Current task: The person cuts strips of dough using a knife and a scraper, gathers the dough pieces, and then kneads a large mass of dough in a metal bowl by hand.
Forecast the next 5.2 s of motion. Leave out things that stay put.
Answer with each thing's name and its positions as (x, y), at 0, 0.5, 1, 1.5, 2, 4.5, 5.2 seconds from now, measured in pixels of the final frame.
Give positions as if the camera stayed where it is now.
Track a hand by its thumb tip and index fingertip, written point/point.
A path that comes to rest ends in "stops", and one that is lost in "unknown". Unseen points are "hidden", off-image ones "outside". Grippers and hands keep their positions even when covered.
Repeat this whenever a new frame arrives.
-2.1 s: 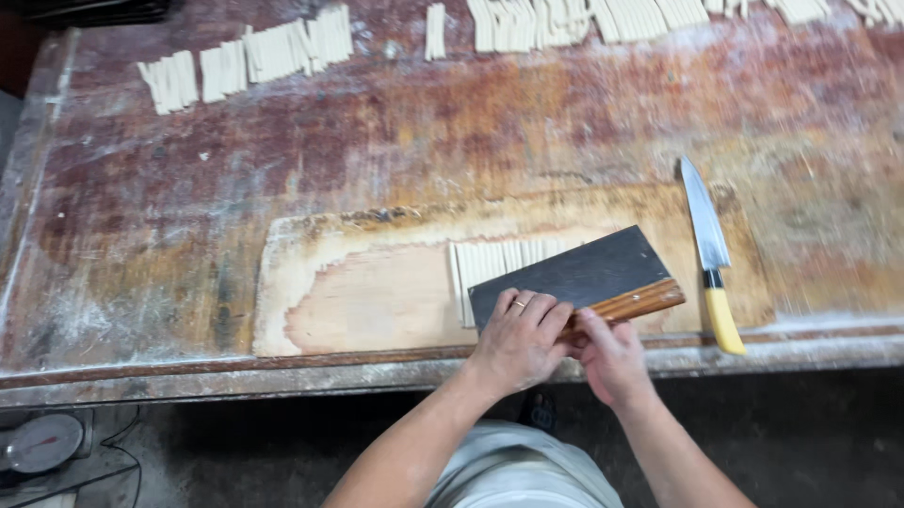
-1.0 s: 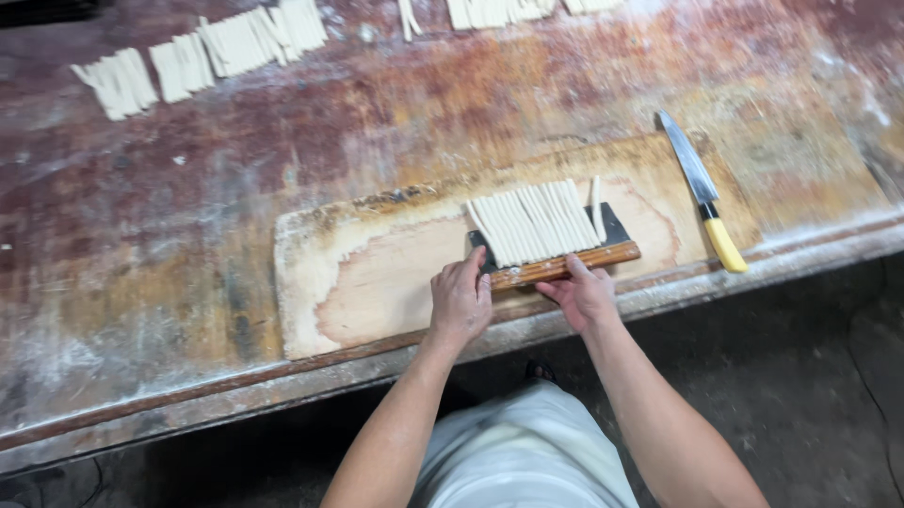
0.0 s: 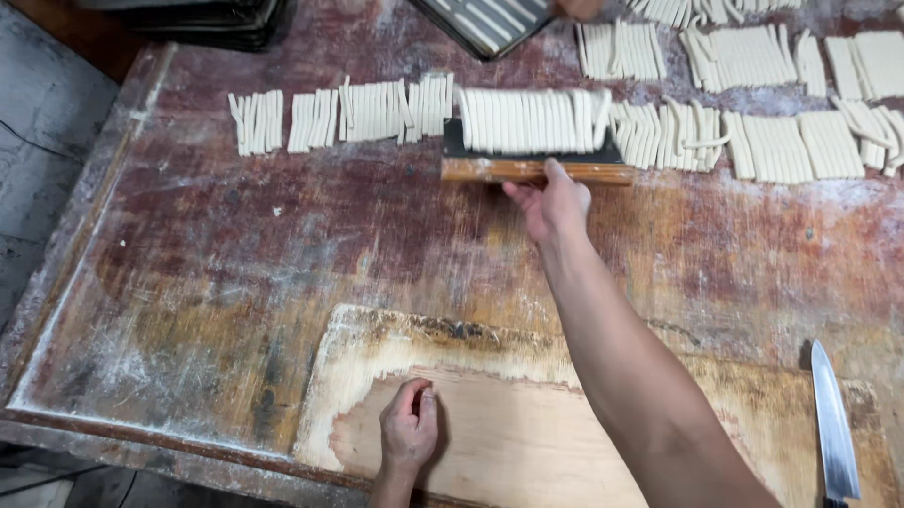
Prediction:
black dough scraper with wooden handle: (534, 155) (572, 322) (553, 371) (521, 357) (533, 370) (608, 395) (577, 385)
knife with yellow handle: (839, 480) (839, 480) (844, 488) (737, 467) (643, 434) (717, 433) (680, 418)
batch of cut dough strips: (533, 121) (505, 112) stops
long wooden cutting board: (586, 428) (586, 428) (586, 428) (586, 428) (586, 428) (634, 460) (627, 439)
left hand: (426, 394)/(428, 383) (438, 379)/(437, 364) (506, 444)/(498, 416) (554, 452)/(547, 415) (548, 465)/(530, 424) (340, 427)/(336, 407) (512, 482)/(519, 456)
right hand: (548, 162)/(541, 169) (588, 362)/(590, 365) (770, 507)/(820, 505) outside/(779, 486) (672, 470)/(685, 439) (874, 493)/(840, 475) outside

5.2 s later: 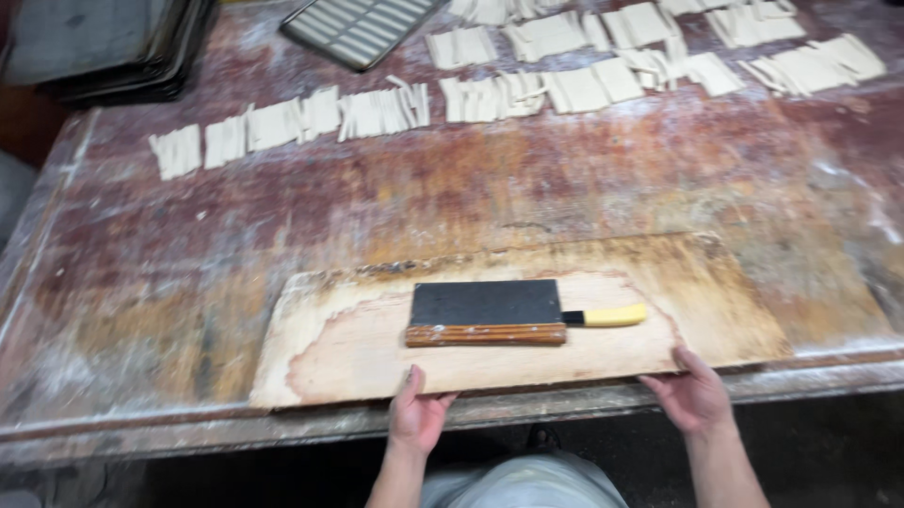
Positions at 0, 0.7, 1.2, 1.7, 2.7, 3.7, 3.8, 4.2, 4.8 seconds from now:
black dough scraper with wooden handle: (486, 313) (500, 307) (554, 322) (707, 353) outside outside outside outside outside
knife with yellow handle: (573, 317) (601, 325) (650, 383) (808, 462) outside outside outside outside outside
long wooden cutting board: (511, 322) (520, 315) (574, 338) (740, 394) outside outside outside outside outside
left hand: (417, 368)/(425, 354) (435, 363)/(426, 334) (470, 340)/(475, 310) (614, 345)/(625, 327) outside outside outside outside outside
right hand: (676, 352)/(667, 331) (683, 377)/(668, 356) (703, 459)/(689, 429) outside outside outside outside outside outside

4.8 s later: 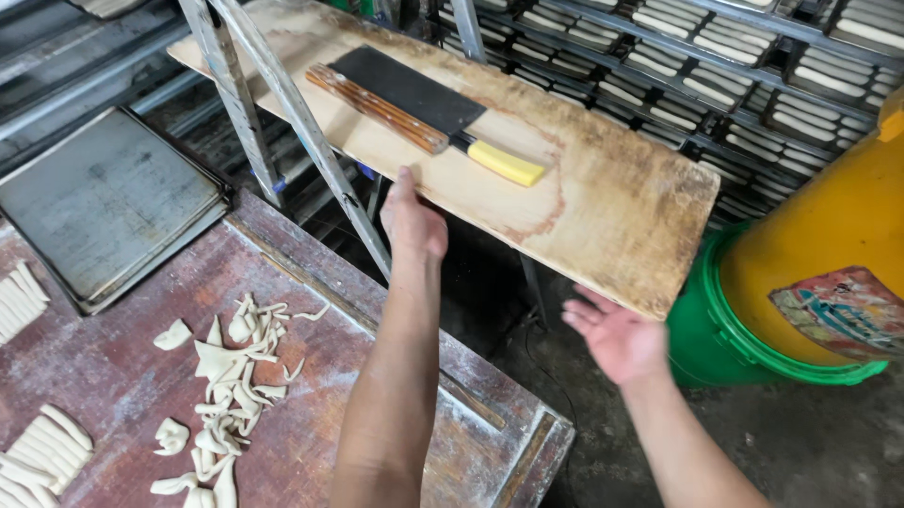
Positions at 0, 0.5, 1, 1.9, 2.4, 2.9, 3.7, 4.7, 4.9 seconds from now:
black dough scraper with wooden handle: (395, 97) (358, 79) (375, 108) (375, 108) (375, 108) (375, 108) (375, 108) hidden hidden
knife with yellow handle: (463, 143) (415, 122) (407, 127) (407, 127) (407, 127) (407, 127) (407, 127) hidden hidden
long wooden cutting board: (445, 130) (408, 112) (463, 130) stops
white wrapper with brown paste: outside outside outside outside (390, 345) (286, 255) (271, 248) (344, 307) (344, 307)
bunch of dough scraps: (233, 392) (233, 392) (233, 392) (233, 392) (233, 392) (233, 392) (233, 392) (233, 392) (214, 420)
left hand: (403, 169)/(406, 168) (405, 204)/(422, 207) (428, 415)/(432, 406) outside outside outside outside outside outside
right hand: (634, 290)/(601, 284) (586, 248)/(591, 223) (581, 283)/(542, 281) outside (396, 320)/(396, 301) (297, 238)/(296, 221) (294, 237)/(294, 217) (348, 343)/(352, 333) (277, 378)/(271, 344)

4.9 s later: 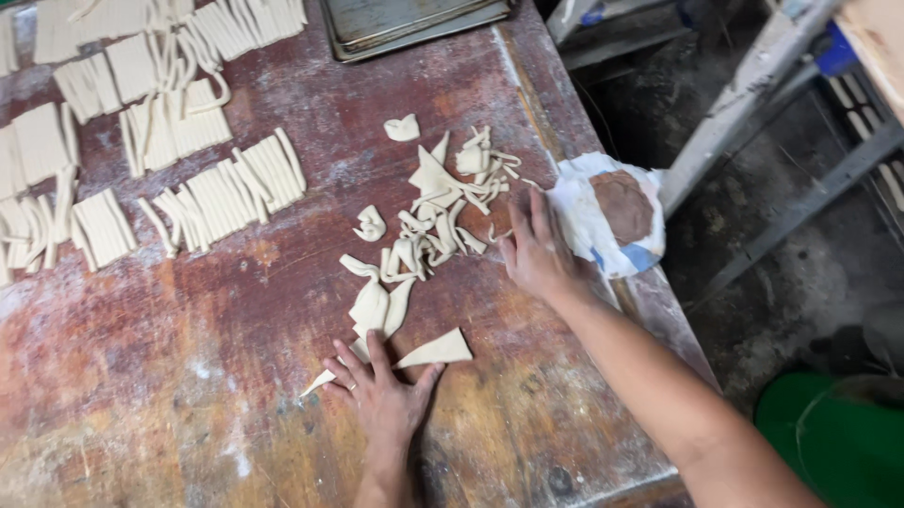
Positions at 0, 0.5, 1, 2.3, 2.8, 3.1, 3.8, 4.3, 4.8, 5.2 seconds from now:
bunch of dough scraps: (424, 240) (429, 233) (439, 232) (439, 313) (449, 308) (447, 319) (441, 355) (446, 319) (512, 458) outside
left hand: (441, 368)/(369, 331) (445, 306)/(381, 254) (441, 178)/(399, 127) (480, 403)/(442, 344) (462, 365)/(440, 318) (457, 347)/(438, 310) (465, 381)/(444, 343) (468, 343)/(433, 314) outside/(510, 448) outside
right hand: (501, 240)/(511, 202) (448, 217)/(454, 186) (436, 176)/(443, 138) (444, 377)/(447, 332) (459, 311)/(483, 255) (432, 303)/(436, 296) (442, 380)/(443, 347) (433, 305)/(445, 305) (524, 465)/(528, 473) outside

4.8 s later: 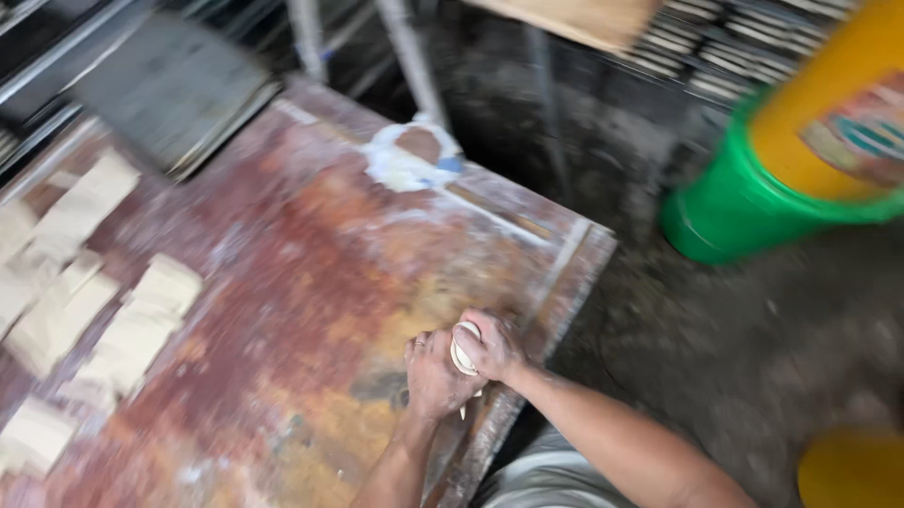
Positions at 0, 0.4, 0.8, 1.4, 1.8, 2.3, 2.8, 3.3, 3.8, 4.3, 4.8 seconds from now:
bunch of dough scraps: (465, 349) (726, 414) outside outside outside outside outside outside outside outside outside
left hand: (490, 375)/(457, 342) (744, 465)/(723, 410) outside outside outside outside outside outside outside outside outside
right hand: (458, 331)/(468, 339) (744, 397)/(730, 398) outside outside outside outside outside outside outside outside outside

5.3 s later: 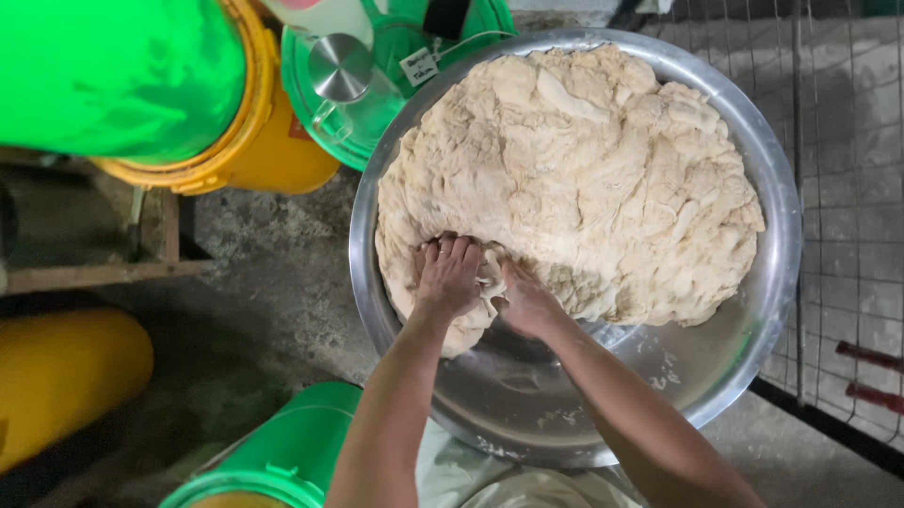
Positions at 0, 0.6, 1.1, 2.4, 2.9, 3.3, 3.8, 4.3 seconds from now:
large mass of dough: (565, 190) (561, 185) (562, 183) (575, 184) (580, 182) (575, 189) (584, 191) (583, 193)
left hand: (478, 289)/(474, 260) (487, 190)/(451, 111) (474, 203)/(458, 199) (490, 251)/(490, 239) (467, 188)/(460, 188) (480, 196)/(469, 207) (494, 227)/(481, 242) (482, 218)/(463, 225)
right hand: (488, 303)/(503, 265) (491, 183)/(465, 124) (471, 140)/(475, 136) (465, 156)/(468, 140) (478, 161)/(464, 145) (465, 160)/(469, 150) (473, 192)/(468, 159) (503, 189)/(483, 164)

